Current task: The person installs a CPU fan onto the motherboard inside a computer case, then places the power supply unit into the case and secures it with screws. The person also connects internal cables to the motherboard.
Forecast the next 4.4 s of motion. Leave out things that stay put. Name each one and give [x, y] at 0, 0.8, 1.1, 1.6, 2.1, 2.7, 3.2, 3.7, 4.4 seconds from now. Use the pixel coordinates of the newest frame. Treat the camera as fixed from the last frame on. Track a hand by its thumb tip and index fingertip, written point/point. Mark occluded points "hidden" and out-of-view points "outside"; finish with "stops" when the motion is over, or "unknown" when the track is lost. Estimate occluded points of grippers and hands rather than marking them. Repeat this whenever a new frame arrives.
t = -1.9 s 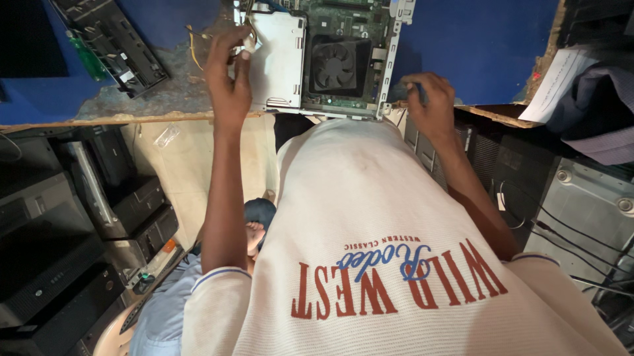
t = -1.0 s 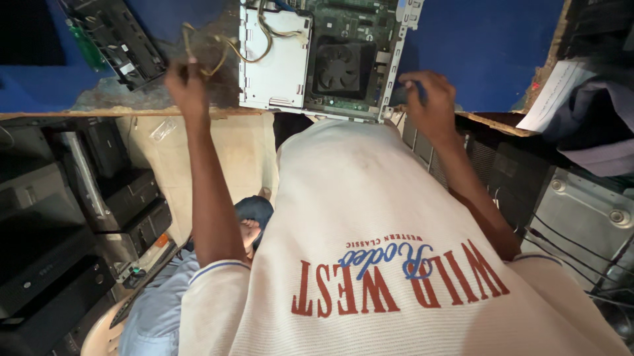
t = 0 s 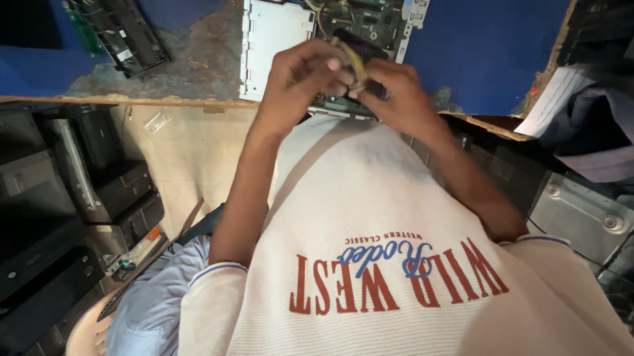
long yellow-black power cable with white plug: [352, 59] [346, 74] [347, 82] [368, 79] [369, 82] [351, 77] [343, 69] [340, 57] [336, 58]
black CPU fan with shroud: [359, 49] [359, 49] [359, 49] [359, 49] [359, 49] [387, 51] [390, 50] [398, 52] [397, 53]
left hand: [333, 61]/[335, 58] [347, 133]/[342, 134] [343, 133]/[336, 136] [343, 141]/[336, 140] [341, 147]/[343, 142] [286, 111]/[281, 95] [302, 88]/[287, 64] [291, 94]/[272, 76] [278, 103]/[259, 88]
right hand: [355, 95]/[356, 81] [356, 122]/[368, 101] [375, 115]/[394, 107] [359, 140]/[353, 131] [364, 140]/[356, 133] [370, 99]/[367, 100] [367, 94]/[370, 93] stops

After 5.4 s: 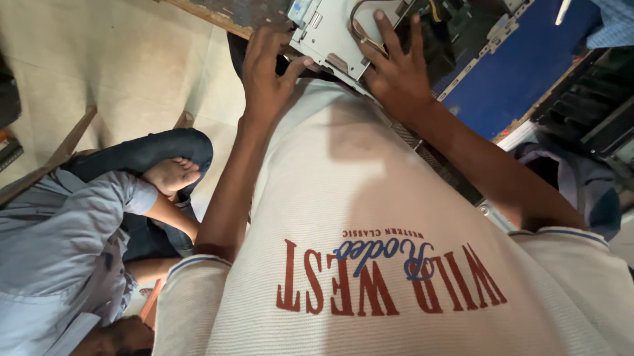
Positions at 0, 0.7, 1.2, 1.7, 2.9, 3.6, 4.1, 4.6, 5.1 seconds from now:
long yellow-black power cable with white plug: [354, 22] [367, 9] [372, 29] [366, 30] stops
left hand: [308, 59]/[291, 41] [308, 67]/[285, 50] [303, 50]/[287, 21] outside outside outside outside outside outside
right hand: [372, 74]/[369, 68] [369, 64]/[370, 62] [382, 92]/[378, 86] outside outside outside outside outside outside

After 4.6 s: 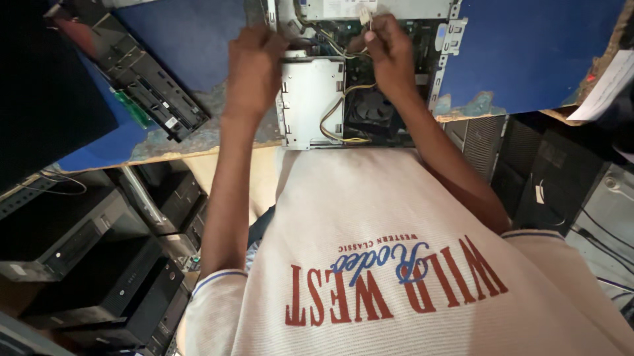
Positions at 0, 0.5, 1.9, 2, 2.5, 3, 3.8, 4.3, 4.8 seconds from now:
long yellow-black power cable with white plug: [333, 109] [333, 109] [312, 114] [297, 112] [319, 101] stops
short power cable bundle with white connector: [363, 42] [354, 46] [307, 41] [281, 43] [324, 55] stops
black CPU fan with shroud: [371, 107] [371, 107] [371, 107] [371, 107] [371, 107] [374, 105] [377, 96] [385, 99] [381, 95]
thin black drive cable: [295, 47] [306, 75] hidden hidden [275, 47] [275, 47] hidden hidden hidden
left hand: [275, 57]/[285, 42] [304, 98]/[298, 86] [298, 46]/[296, 37] [268, 48]/[266, 39] [298, 97]/[284, 90] [294, 92]/[277, 89] [296, 83]/[281, 87] [297, 82]/[286, 78] [302, 89]/[284, 75]
right hand: [367, 35]/[368, 35] [355, 42]/[354, 41] [328, 77]/[332, 54] [332, 68]/[339, 50] [336, 77]/[340, 49] [347, 72]/[351, 50] [367, 145]/[366, 133] [374, 138]/[374, 133] [372, 138]/[373, 132]

